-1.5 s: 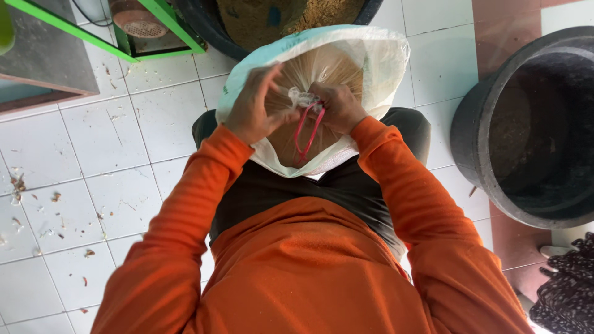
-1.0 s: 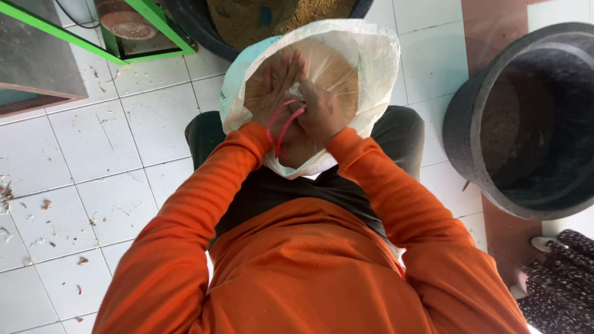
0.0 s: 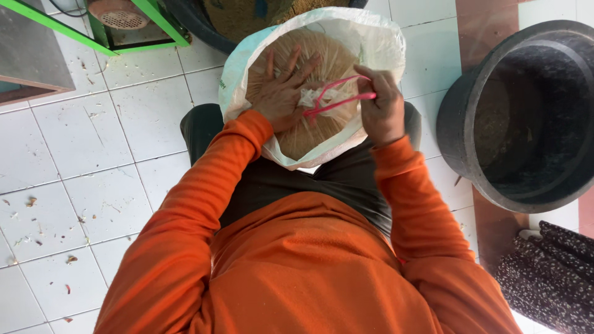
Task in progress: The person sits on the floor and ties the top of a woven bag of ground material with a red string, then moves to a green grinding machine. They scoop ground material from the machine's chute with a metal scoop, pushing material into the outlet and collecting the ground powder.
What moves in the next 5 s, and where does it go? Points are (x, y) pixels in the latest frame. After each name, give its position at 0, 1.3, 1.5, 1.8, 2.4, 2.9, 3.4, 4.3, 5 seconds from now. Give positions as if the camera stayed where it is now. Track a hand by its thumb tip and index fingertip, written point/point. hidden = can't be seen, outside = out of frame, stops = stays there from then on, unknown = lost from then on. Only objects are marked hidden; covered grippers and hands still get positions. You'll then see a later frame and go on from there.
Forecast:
red string: (336, 98) (302, 115) (298, 115) (306, 122) (283, 111) (278, 111) (288, 109) (329, 62) (283, 64)
left hand: (318, 108)/(331, 80) (310, 94)/(308, 90) (310, 85)/(312, 82) (311, 95)/(316, 86) (311, 129)/(291, 74) (318, 95)/(304, 39) (325, 100)/(349, 71) (312, 103)/(318, 84) (316, 91)/(319, 79)
right hand: (350, 91)/(351, 72) (302, 111)/(311, 83) (298, 116)/(309, 83) (299, 99)/(308, 69) (297, 93)/(304, 84) (294, 94)/(300, 83) (297, 99)/(306, 97) (346, 41)/(350, 48) (317, 63)/(316, 60)

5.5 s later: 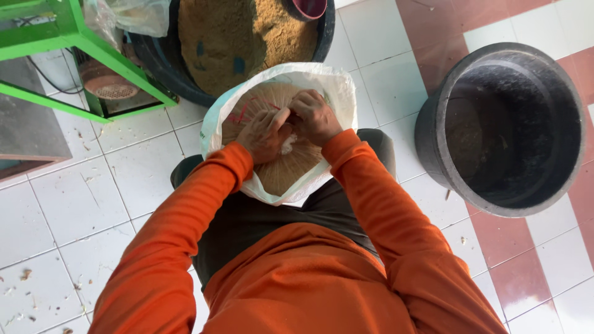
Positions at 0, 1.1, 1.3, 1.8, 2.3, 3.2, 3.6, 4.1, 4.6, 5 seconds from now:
red string: (249, 113) (297, 152) (296, 142) (280, 163) (280, 144) (280, 108) (299, 139) (290, 151) (285, 144) (304, 147)
left hand: (292, 129)/(296, 110) (286, 130)/(280, 117) (287, 127)/(280, 118) (284, 122)/(278, 120) (298, 120)/(287, 105) (298, 126)/(291, 121) (286, 114)/(276, 114) (283, 108)/(272, 117) (284, 107)/(274, 115) (289, 107)/(279, 119)
right hand: (289, 117)/(285, 108) (311, 191)/(314, 187) (315, 156)/(311, 154) (286, 223)/(273, 205) (225, 295)/(202, 272) (254, 88)/(256, 94) (311, 146)/(310, 151) (308, 147)/(307, 143) (295, 136)/(297, 129) (314, 176)/(318, 173)

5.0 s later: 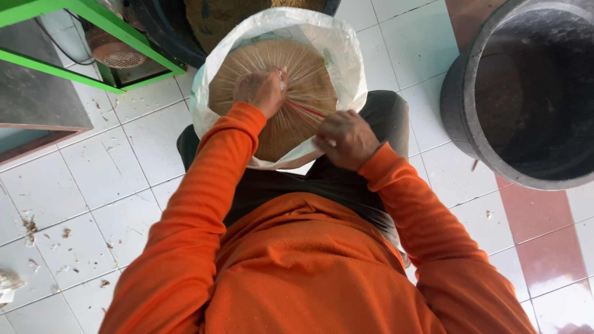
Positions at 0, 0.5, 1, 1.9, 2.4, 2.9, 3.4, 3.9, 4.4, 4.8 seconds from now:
white woven sack of ground material with clear liner: (278, 87) (276, 88) (279, 88) (279, 88) (279, 88) (278, 87) (279, 89) (270, 97) (280, 88) (276, 92)
red string: (304, 110) (287, 127) (286, 92) (286, 91) (280, 101) (281, 99) (290, 137) (280, 71) (289, 129) (292, 144)
left hand: (288, 66)/(279, 81) (294, 66)/(278, 78) (271, 89)/(276, 83) (269, 96)/(268, 82) (266, 105)/(263, 98) (284, 98)/(266, 72) (283, 75)/(279, 74) (297, 90)/(292, 107) (259, 46)/(267, 68) (284, 106)/(298, 104)
right hand: (313, 142)/(318, 139) (300, 165)/(296, 158) (277, 101)/(280, 96) (274, 117)/(276, 105) (269, 120)/(273, 109) (275, 143)/(275, 138) (310, 192)/(312, 186) (241, 7)/(232, 12) (312, 140)/(316, 148) (297, 188)/(302, 182)

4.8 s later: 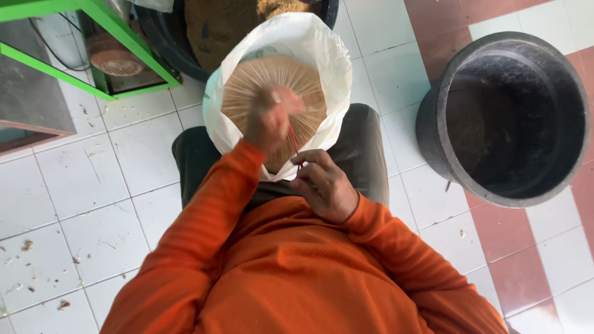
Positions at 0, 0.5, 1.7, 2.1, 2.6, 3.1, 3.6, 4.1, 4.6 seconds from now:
red string: (293, 141) (253, 92) (273, 110) (281, 107) (285, 126) (275, 129) (279, 108) (261, 95) (261, 95)
left hand: (285, 110)/(297, 108) (251, 105)/(245, 102) (275, 122)/(271, 111) (283, 116)/(272, 111) (284, 96)/(272, 89) (272, 84)/(267, 87) (258, 174)/(270, 156) (258, 130)/(247, 133) (274, 88)/(272, 85)
right hand: (296, 183)/(301, 177) (255, 67)/(259, 67) (279, 119)/(277, 109) (289, 118)/(288, 111) (289, 158)/(289, 153) (288, 178)/(283, 161) (281, 149)/(275, 144) (294, 72)/(307, 48) (341, 128)/(346, 115)

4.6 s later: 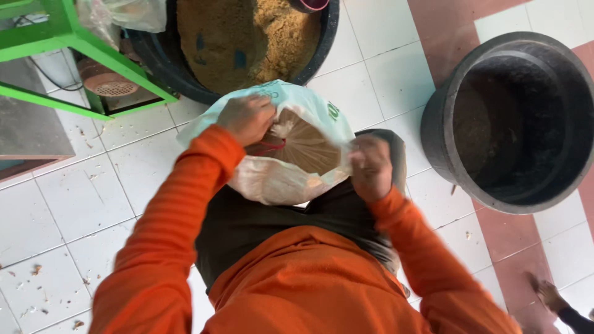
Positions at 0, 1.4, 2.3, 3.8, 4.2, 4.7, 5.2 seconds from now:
white woven sack of ground material with clear liner: (283, 141) (285, 129) (366, 92) (381, 73) outside outside outside
left hand: (278, 118)/(276, 114) (197, 133)/(210, 132) (306, 128)/(316, 133) (329, 121)/(327, 138) (377, 36)/(380, 51) outside (292, 114)/(291, 112)
right hand: (349, 159)/(354, 145) (341, 117)/(336, 117) (387, 36)/(376, 43) (404, 33)/(386, 46) outside outside outside

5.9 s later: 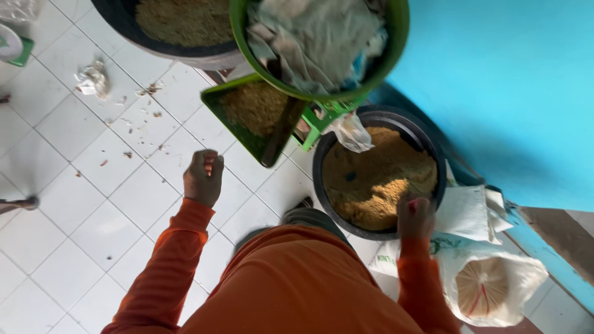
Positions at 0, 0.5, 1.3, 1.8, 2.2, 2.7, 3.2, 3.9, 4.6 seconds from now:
black folding chair: hidden hidden outside (242, 288) (235, 242) (234, 259) hidden hidden hidden
long flat metal scoop: (281, 133) (281, 133) (281, 133) (281, 133) (281, 133) (281, 133) (281, 133) (273, 123) (257, 127)
left hand: (220, 157)/(215, 155) (215, 112)/(216, 101) (230, 159)/(244, 157) (175, 98)/(189, 94) (190, 82)/(204, 77) (223, 89)/(236, 82) (230, 101)/(241, 94) (242, 102)/(248, 92) (256, 107)/(261, 100)
right hand: (402, 195)/(412, 202) (329, 215)/(341, 217) (229, 307)/(213, 318) (181, 230)/(190, 238) (172, 246)/(171, 262) (176, 309)/(182, 330) (228, 302)/(235, 314) (260, 147)/(282, 141) (260, 157)/(268, 150)

